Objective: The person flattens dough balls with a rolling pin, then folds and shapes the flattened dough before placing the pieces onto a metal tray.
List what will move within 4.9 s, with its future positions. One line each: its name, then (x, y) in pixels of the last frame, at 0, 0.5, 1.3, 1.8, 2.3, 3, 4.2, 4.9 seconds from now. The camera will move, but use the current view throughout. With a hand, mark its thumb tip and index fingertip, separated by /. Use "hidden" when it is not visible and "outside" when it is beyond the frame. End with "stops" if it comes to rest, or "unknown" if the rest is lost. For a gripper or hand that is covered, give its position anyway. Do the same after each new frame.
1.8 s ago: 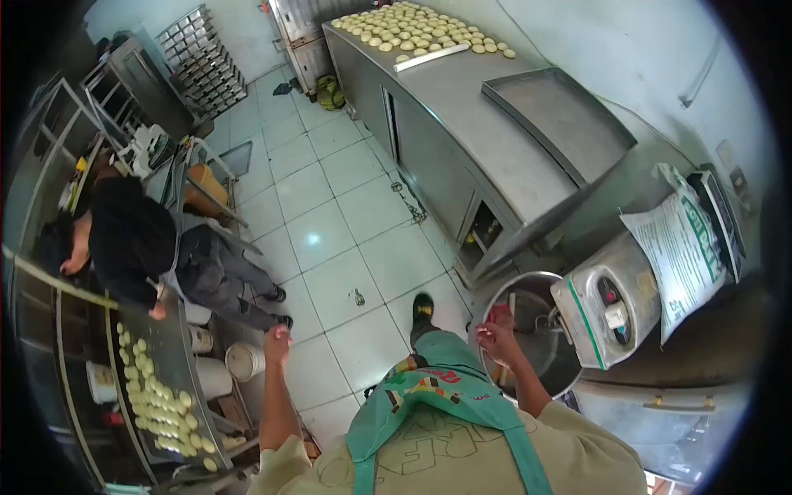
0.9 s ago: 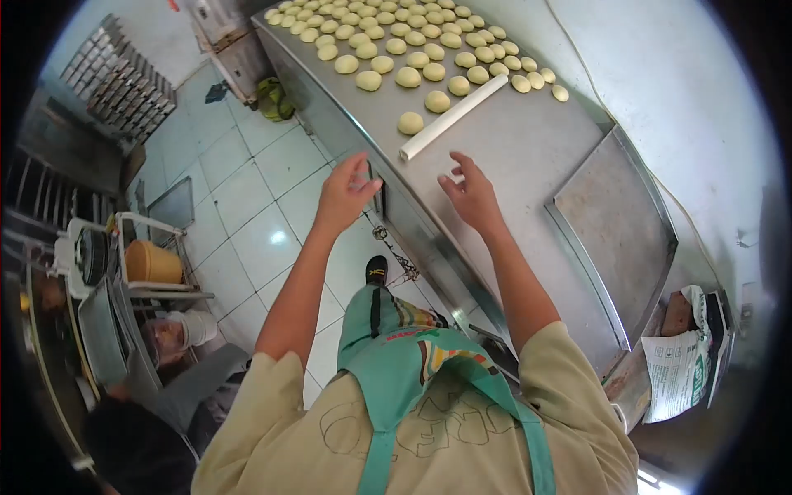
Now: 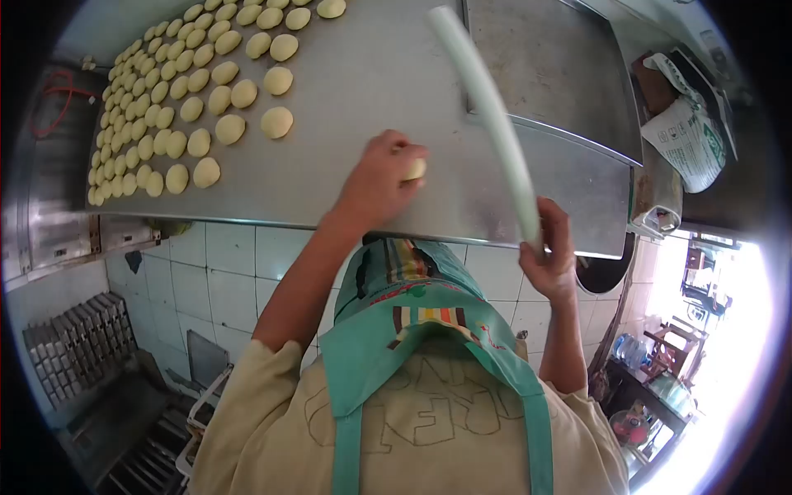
white rolling pin: (497, 121) (431, 175) (428, 185) (431, 148) (431, 190) (513, 123) (433, 161) (432, 152)
pale yellow dough piece: (412, 168) (427, 159) (427, 159) (427, 159) (427, 159) (430, 166) (424, 163) (424, 163)
left hand: (416, 184)/(423, 153) (377, 178)/(377, 128) (371, 204)/(361, 162) (385, 134)/(378, 92) (364, 205)/(361, 167) (432, 155)/(430, 143) (369, 145)/(382, 105) (383, 128)/(382, 96)
right hand: (525, 245)/(539, 201) (502, 215)/(491, 183) (481, 216)/(489, 184) (480, 155)/(499, 123) (488, 218)/(496, 192) (476, 226)/(484, 211) (482, 205)/(490, 177) (487, 156)/(499, 130)

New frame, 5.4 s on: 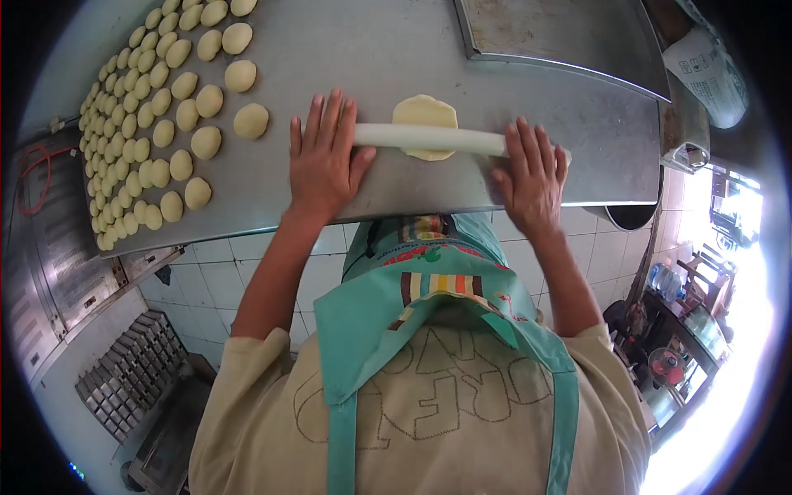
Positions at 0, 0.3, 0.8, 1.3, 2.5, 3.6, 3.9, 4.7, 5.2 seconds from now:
white rolling pin: (432, 139) (433, 170) (434, 95) (452, 172) (388, 191) (420, 93) (417, 77) (406, 139) (403, 171)
left hand: (370, 147)/(350, 101) (358, 184)/(353, 150) (366, 66)/(351, 34) (418, 140)/(438, 94) (351, 131)/(381, 108) (343, 89)/(328, 59) (347, 72)/(332, 50) (351, 202)/(332, 175) (374, 256)/(352, 239)
right hand: (499, 164)/(509, 131) (509, 191)/(511, 168) (507, 107)/(524, 73) (485, 260)/(504, 226) (405, 285)/(426, 246) (484, 100)/(504, 68) (486, 100)/(493, 66) (477, 113)/(452, 92) (457, 122)/(422, 118)

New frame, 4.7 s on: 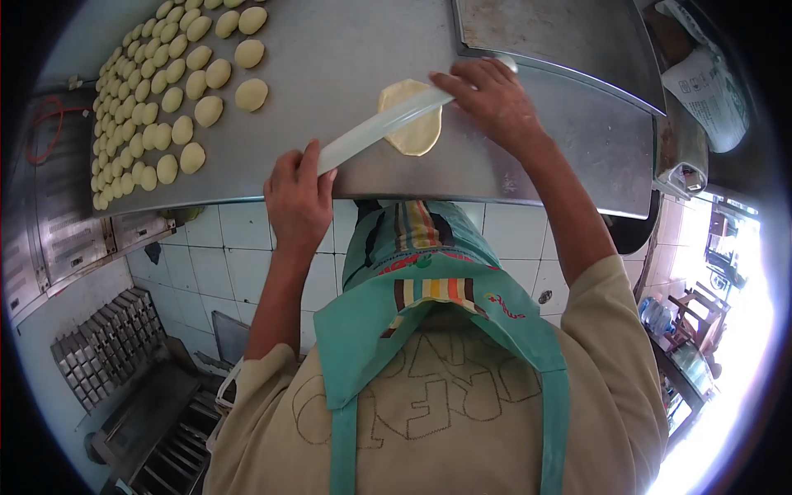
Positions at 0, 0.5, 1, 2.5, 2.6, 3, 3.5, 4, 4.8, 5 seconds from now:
white rolling pin: (390, 120) (386, 152) (413, 179) (443, 130) (461, 115) (418, 74) (384, 41) (388, 60) stops
pale yellow dough piece: (411, 120) (411, 120) (411, 120) (411, 120) (411, 120) (411, 120) (411, 116) (413, 125) (510, 26) (521, 2)
left hand: (330, 173)/(314, 143) (347, 233)/(327, 213) (358, 245)/(349, 216) (379, 92)/(405, 71) (394, 73)/(418, 55) (357, 63)/(354, 24) (364, 66)/(363, 32) (398, 102)/(405, 85) (496, 8)/outside outside
right hand: (460, 100)/(436, 77) (441, 109)/(406, 101) (486, 134)/(458, 113) (504, 224)/(510, 186) (517, 200)/(523, 164) (489, 140)/(482, 100) (431, 112)/(438, 90) (425, 114)/(432, 96) (539, 24)/(531, 10) (538, 4)/outside

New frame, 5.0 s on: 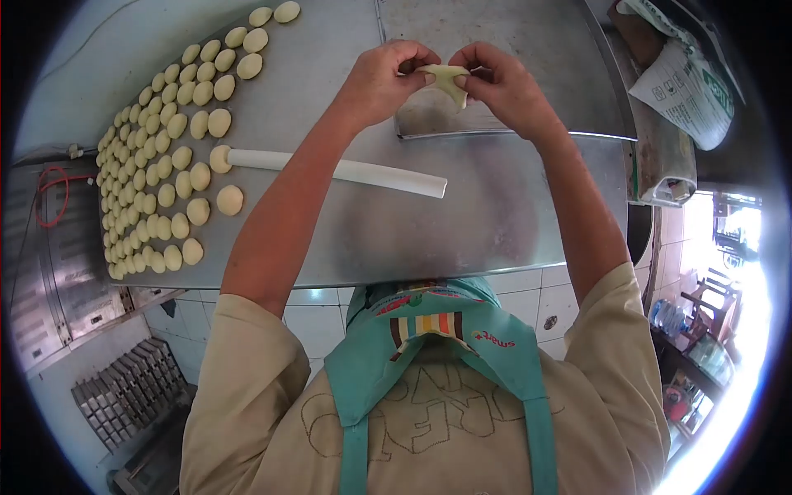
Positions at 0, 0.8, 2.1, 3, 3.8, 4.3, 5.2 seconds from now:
white rolling pin: (338, 170) (338, 170) (338, 170) (338, 170) (367, 166) (297, 227) (376, 152)
pale yellow dough piece: (444, 82) (439, 98) stops
pale yellow dough piece: (229, 199) (229, 199) (229, 199) (229, 199) (288, 217) (289, 216) (314, 214)
left hand: (429, 77)/(433, 64) (425, 82)/(428, 71) (432, 119)/(423, 96) (264, 207)/(230, 196) (295, 229)/(285, 199) (258, 242)/(247, 210) (320, 225)/(317, 206)
right hand: (461, 79)/(455, 69) (452, 85)/(448, 78) (485, 97)/(466, 88) (426, 156)/(390, 141) (410, 241)/(407, 206) (333, 245)/(313, 213) (423, 251)/(432, 216)

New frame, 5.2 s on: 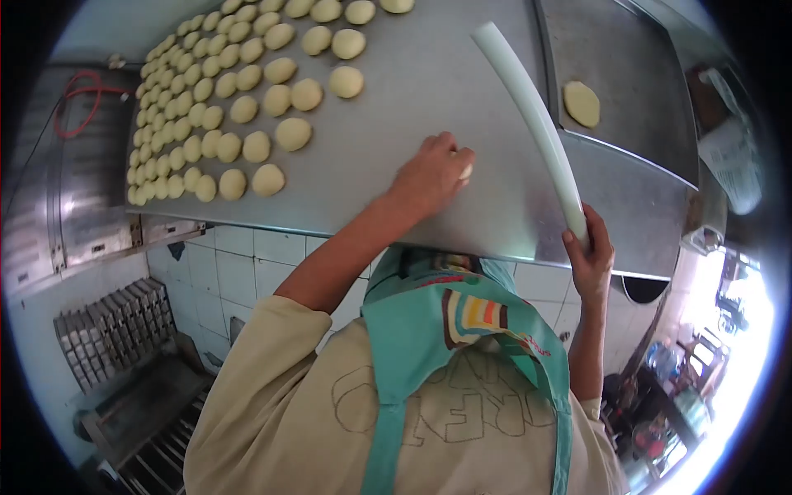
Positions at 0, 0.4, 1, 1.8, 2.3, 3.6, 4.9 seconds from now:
white rolling pin: (543, 131) (565, 148) (478, 183) (480, 194) (496, 127) (562, 173) (534, 175)
pale yellow dough piece: (459, 170) (486, 191) (493, 177) (493, 177) (493, 177) (483, 176) (476, 184)
left hand: (463, 183)/(469, 162) (491, 216)/(505, 173) (439, 176)/(439, 128) (425, 192)/(429, 153) (457, 67)/(440, 38) (487, 152)/(491, 133) (442, 142)/(436, 96)
right hand: (567, 232)/(581, 203) (576, 250)/(594, 222) (531, 201)/(547, 165) (550, 229)/(554, 199) (548, 143)/(571, 125) (582, 232)/(602, 215) (552, 222)/(565, 200)

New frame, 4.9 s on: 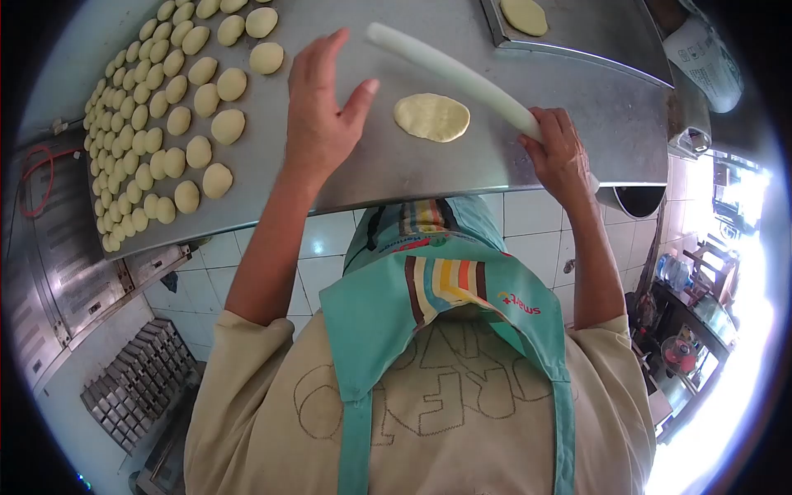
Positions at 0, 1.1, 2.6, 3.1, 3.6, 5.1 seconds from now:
white rolling pin: (490, 95) (444, 89) (402, 136) (447, 165) (454, 174) (489, 101)
left hand: (369, 79)/(346, 32) (365, 82)/(348, 49) (352, 207)/(331, 180) (407, 233)/(393, 206) (410, 238)/(398, 210) (444, 43)/(457, 27)
right hand: (524, 140)/(531, 113) (475, 90)/(485, 61) (452, 105)/(417, 93) (501, 111)/(470, 97) (510, 128)/(485, 114) (529, 149)/(546, 128)

